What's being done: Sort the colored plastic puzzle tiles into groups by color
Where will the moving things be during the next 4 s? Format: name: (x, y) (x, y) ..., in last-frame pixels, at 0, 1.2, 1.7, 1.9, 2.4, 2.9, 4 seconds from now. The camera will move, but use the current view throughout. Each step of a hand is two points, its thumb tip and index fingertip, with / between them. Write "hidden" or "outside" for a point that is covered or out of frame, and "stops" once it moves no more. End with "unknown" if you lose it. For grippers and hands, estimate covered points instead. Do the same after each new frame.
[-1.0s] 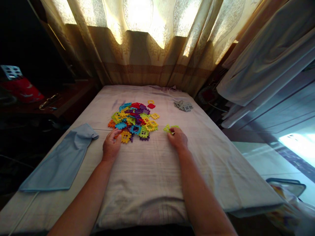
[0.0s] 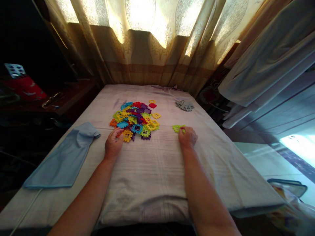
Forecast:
lime green window tile: (146, 132) (146, 132) (177, 124) (178, 125) stops
purple square frame tile: hidden hidden (146, 136) (146, 136) (146, 136) (146, 136) (139, 139)
left hand: (121, 134)/(123, 131) (122, 135)/(124, 131) (122, 135)/(124, 131) (122, 135)/(124, 131) (122, 135)/(124, 131) (122, 135)/(124, 131) (140, 144)/(141, 139)
right hand: (181, 130)/(180, 129) (149, 137)/(147, 136) (182, 126)/(180, 126) (183, 126)/(182, 126) (172, 129)/(171, 128) (151, 132)/(150, 131) (155, 134)/(155, 133)

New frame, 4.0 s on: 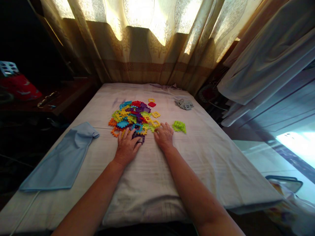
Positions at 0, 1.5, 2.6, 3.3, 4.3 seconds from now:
lime green puzzle tile: (153, 128) (179, 126) stops
purple square frame tile: (139, 138) (138, 138) (133, 136) (133, 135) hidden
left hand: (140, 143)/(141, 139) (135, 141)/(138, 140) (129, 137)/(130, 136) (128, 137)/(130, 136) (135, 137)/(133, 130)
right hand: (155, 133)/(154, 132) (161, 127)/(158, 127) (143, 131)/(147, 124) (150, 124)/(151, 127) (150, 121)/(149, 124)

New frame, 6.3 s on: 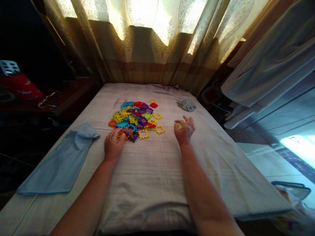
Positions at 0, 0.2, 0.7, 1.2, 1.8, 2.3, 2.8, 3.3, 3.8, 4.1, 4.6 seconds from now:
lime green puzzle tile: (153, 130) (153, 130) (152, 131) (159, 123) (182, 124) (180, 123) hidden hidden hidden hidden hidden
lime green puzzle tile: hidden hidden hidden hidden hidden hidden hidden (134, 120) (144, 122) (159, 127) (191, 125)
left hand: (123, 134)/(122, 130) (123, 135)/(122, 129) (124, 136)/(124, 130) (124, 136)/(124, 130) (124, 136)/(124, 130) (132, 141)/(129, 130) (135, 139)/(130, 127) (127, 133)/(125, 127) (127, 133)/(125, 127) stops
right hand: (176, 124)/(175, 123) (156, 131)/(155, 130) (153, 133)/(152, 132) (165, 123)/(163, 124) (187, 124)/(185, 124) (160, 128)/(157, 125) (142, 127)/(139, 124) (137, 125)/(138, 123) (147, 125)/(147, 124) (160, 121)/(160, 122) (195, 127)/(194, 127)

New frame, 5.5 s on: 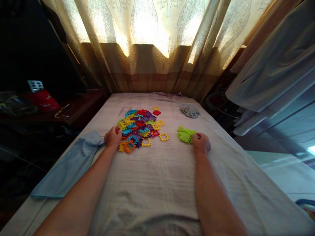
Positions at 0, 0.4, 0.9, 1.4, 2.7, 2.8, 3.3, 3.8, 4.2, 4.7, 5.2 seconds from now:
pale green solid tile: hidden hidden (122, 126) (125, 124) (203, 131) (199, 134) hidden hidden hidden hidden hidden
lime green lattice tile: hidden hidden hidden hidden (122, 121) (122, 121) (122, 121) (122, 119) (120, 118) (160, 133) (183, 126)
left hand: (120, 130)/(118, 127) (121, 127)/(119, 124) (128, 130)/(123, 127) (125, 129)/(122, 122) (142, 131)/(142, 122) (135, 129)/(136, 122) (116, 124)/(114, 121) (123, 124)/(121, 123) (122, 122)/(121, 121) (154, 137)/(155, 131) (156, 137)/(156, 129)
right hand: (195, 135)/(195, 135) (195, 135)/(194, 134) (195, 135)/(193, 134) (196, 135)/(194, 133) (204, 133)/(204, 131) (203, 135)/(202, 133) (195, 131)/(194, 134) (199, 131)/(196, 132) (200, 131)/(197, 131) (168, 132)/(166, 130) (186, 128)/(186, 126)

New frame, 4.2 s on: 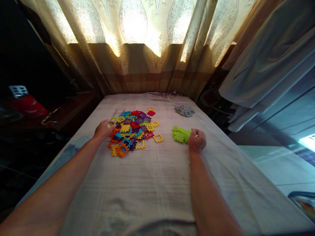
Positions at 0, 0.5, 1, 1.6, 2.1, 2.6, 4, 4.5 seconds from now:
lime green lattice tile: (112, 121) (154, 136) (177, 127) (183, 131) hidden hidden hidden hidden
lime green puzzle tile: hidden hidden hidden (146, 124) (146, 124) (145, 124) (146, 125) (186, 129)
left hand: (115, 125)/(114, 124) (149, 139)/(149, 133) (150, 139)/(151, 131) (128, 135)/(125, 130) (106, 132)/(109, 133) (110, 131)/(113, 132) stops
right hand: (194, 130)/(192, 131) (162, 134)/(160, 131) (180, 128)/(180, 126) (184, 131)/(183, 128) (151, 125)/(150, 123) (148, 122)/(148, 124) (150, 126)/(148, 126) (191, 130)/(190, 129)

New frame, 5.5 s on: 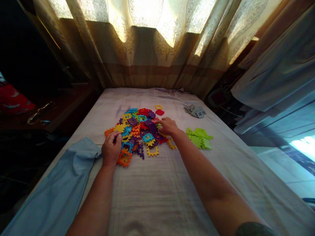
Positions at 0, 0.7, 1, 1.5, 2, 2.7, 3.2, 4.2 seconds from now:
lime green puzzle tile: (159, 126) (161, 124) (175, 126) (192, 132) hidden hidden hidden hidden
lime green puzzle tile: hidden hidden hidden hidden hidden (137, 123) (140, 123) (151, 131)
right hand: (160, 129)/(156, 123) (160, 127)/(160, 125) (174, 128)/(175, 125) (191, 133)/(192, 130) (140, 116)/(140, 111) (142, 130)/(138, 128) (142, 119)/(140, 120) (152, 122)/(151, 125)

